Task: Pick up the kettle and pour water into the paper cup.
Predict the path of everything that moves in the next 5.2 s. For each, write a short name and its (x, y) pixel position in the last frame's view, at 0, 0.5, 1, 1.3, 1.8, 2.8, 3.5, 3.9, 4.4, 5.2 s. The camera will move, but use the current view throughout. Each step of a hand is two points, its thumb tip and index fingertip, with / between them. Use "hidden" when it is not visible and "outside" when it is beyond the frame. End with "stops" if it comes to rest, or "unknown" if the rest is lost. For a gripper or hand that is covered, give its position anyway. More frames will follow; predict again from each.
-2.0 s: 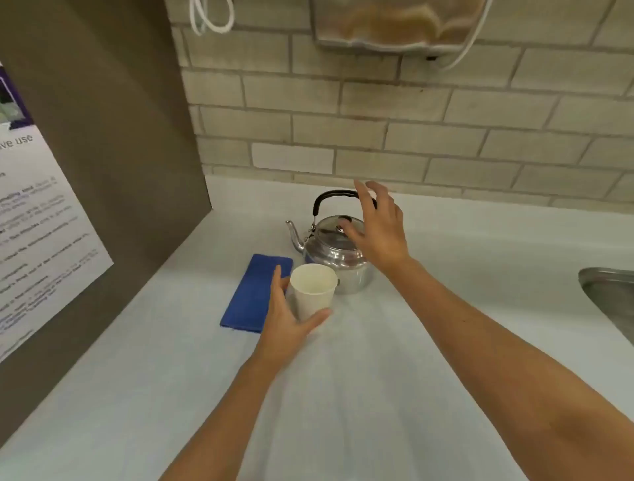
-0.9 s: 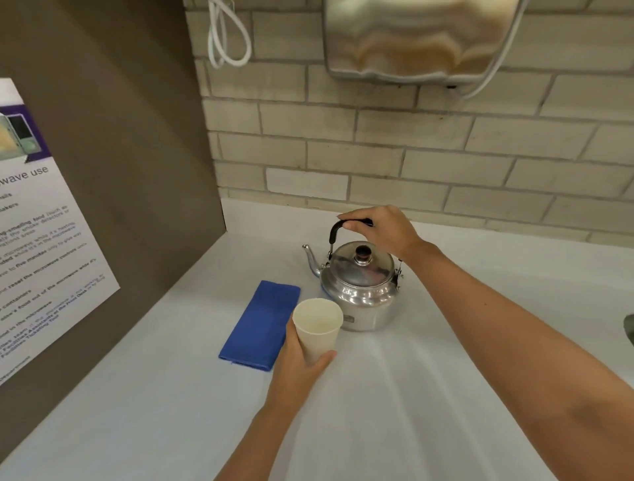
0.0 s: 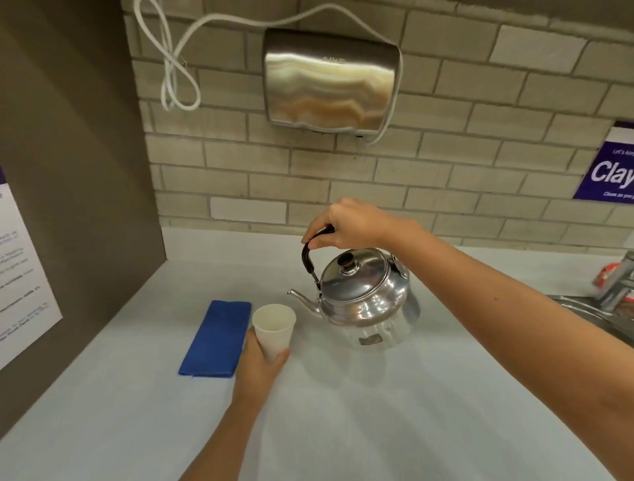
silver metal kettle with black handle: (367, 296) (369, 298) (371, 292) (373, 289) (379, 286) (376, 285) (376, 284) (375, 284) (370, 286) (341, 283)
right hand: (308, 244)/(302, 240) (296, 261)/(289, 257) (291, 262)/(286, 258) (292, 259)/(287, 256) (298, 255)/(294, 251) (293, 255)/(289, 252) (293, 255)/(289, 252) (293, 254)/(289, 251) (290, 255)/(285, 253) (311, 222)/(306, 221)

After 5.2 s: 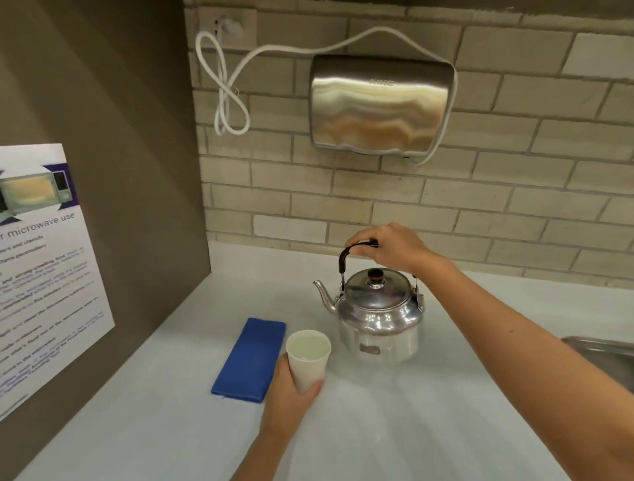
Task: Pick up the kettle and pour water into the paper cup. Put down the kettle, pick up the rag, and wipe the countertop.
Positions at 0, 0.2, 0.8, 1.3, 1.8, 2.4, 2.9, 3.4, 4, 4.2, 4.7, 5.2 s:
silver metal kettle with black handle: (379, 312) (352, 313) (336, 320) stops
folded blue rag: (250, 359) (250, 359) (250, 359) (250, 359) (264, 362) (231, 382) (194, 411) (377, 462) (390, 424) (409, 383) (385, 424) (360, 448)
left hand: (325, 380)/(296, 354) (324, 378)/(297, 353) (324, 378)/(297, 352) (270, 391)/(267, 350) (263, 333)/(265, 316) (244, 359)/(251, 337) (208, 385)/(203, 360) (384, 426)/(359, 393) (400, 393)/(377, 367) (419, 360)/(400, 341) (399, 392)/(381, 364) (379, 414)/(365, 381)
right hand: (350, 248)/(345, 245) (335, 257)/(331, 255) (325, 264)/(321, 258) (359, 353)/(362, 325) (360, 398)/(366, 378) (359, 399)/(365, 379) (381, 416)/(377, 392) (438, 413)/(426, 391) (459, 400)/(450, 395) (466, 394)/(459, 409) (440, 388)/(432, 382) (412, 388)/(415, 367)

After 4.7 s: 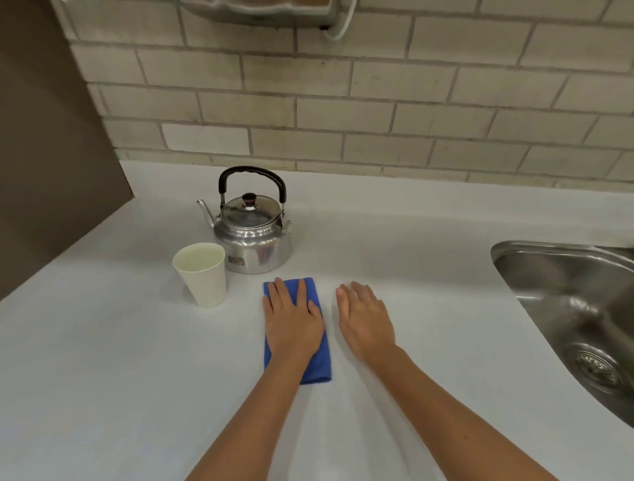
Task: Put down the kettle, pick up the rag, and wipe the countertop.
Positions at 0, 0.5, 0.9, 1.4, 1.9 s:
folded blue rag: (296, 329) (261, 352) (121, 366) (123, 346) (162, 280)
left hand: (307, 298)/(294, 274) (279, 319)/(271, 290) (143, 331)/(135, 303) (138, 315)/(134, 291) (178, 258)/(179, 239)
right hand: (344, 291)/(343, 288) (314, 293)/(325, 275) (286, 304)/(300, 284) (276, 307)/(289, 286) (289, 280)/(305, 266)

